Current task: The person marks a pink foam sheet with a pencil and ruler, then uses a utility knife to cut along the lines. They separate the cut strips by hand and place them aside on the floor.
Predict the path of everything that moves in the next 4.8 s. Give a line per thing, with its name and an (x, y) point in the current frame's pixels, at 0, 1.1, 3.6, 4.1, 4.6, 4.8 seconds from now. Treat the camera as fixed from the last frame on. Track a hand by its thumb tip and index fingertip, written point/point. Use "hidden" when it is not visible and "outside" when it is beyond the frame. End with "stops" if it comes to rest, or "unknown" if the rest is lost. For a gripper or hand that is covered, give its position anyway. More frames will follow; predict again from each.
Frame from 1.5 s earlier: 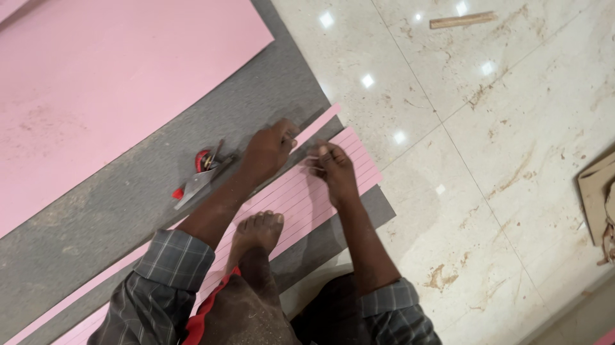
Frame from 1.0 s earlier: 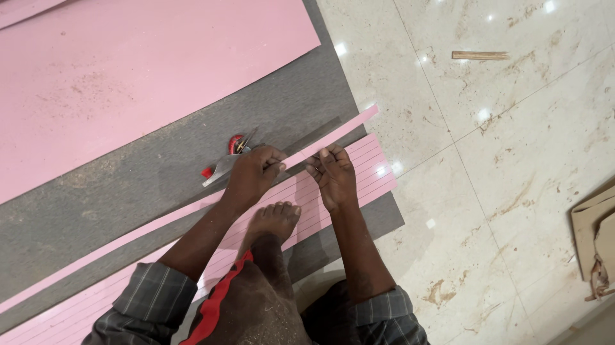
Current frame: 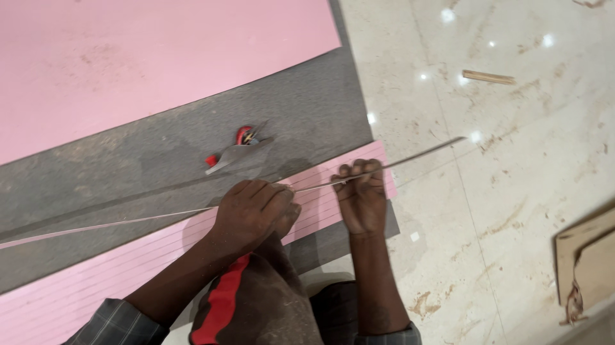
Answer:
long thin pink strip: (202, 210) (159, 207) (91, 106) (224, 3) stops
left hand: (291, 207)/(289, 194) (247, 202)/(246, 192) (148, 103)/(154, 107) (136, 119)/(106, 107) (299, 171)/(296, 161) (299, 173)/(299, 160)
right hand: (365, 175)/(365, 171) (426, 163)/(429, 160) (420, 73)/(414, 69) (316, 181)/(324, 162) (326, 228)/(349, 200) (327, 222)/(347, 200)

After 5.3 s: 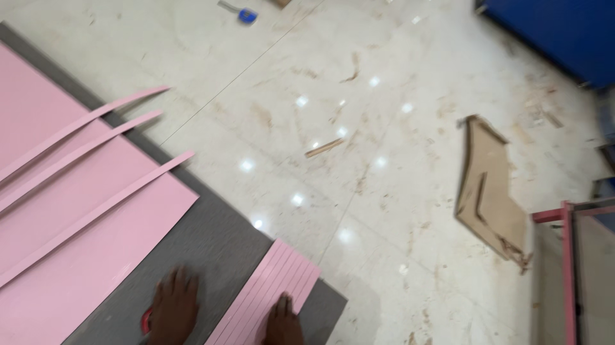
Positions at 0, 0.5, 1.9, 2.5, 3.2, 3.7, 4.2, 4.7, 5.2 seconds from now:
narrow pink sheet with ruled lines: (264, 297) (264, 297) (264, 297) (264, 297) (264, 297) (264, 297) (264, 297) outside outside
left hand: (196, 302)/(193, 276) (215, 263)/(203, 219) (199, 251)/(191, 238) outside (264, 299)/(223, 335) (262, 312)/(219, 343) (259, 322)/outside (273, 326)/(279, 338) (265, 336)/outside
right hand: (263, 339)/(279, 302) (248, 279)/(244, 244) (208, 257)/(199, 235) (214, 259)/(193, 225) (242, 238)/(207, 228) (211, 307)/(211, 304) (217, 312)/(209, 308) (243, 281)/(237, 275) (231, 290)/(229, 283)

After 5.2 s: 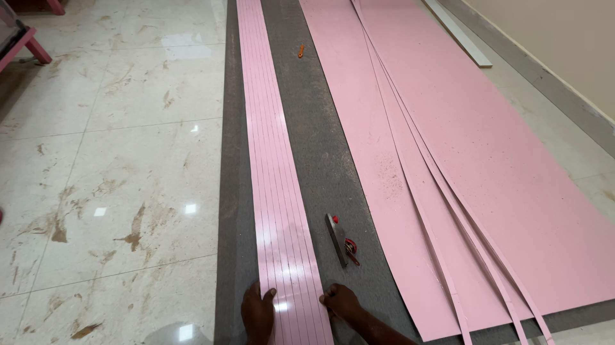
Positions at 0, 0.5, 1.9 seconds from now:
narrow pink sheet with ruled lines: (272, 168) (275, 190) (279, 224)
left hand: (273, 290)/(264, 288) (273, 294)/(261, 288) (275, 291)/(259, 271)
right hand: (321, 298)/(327, 301) (319, 308)/(327, 304) (324, 313)/(328, 312)

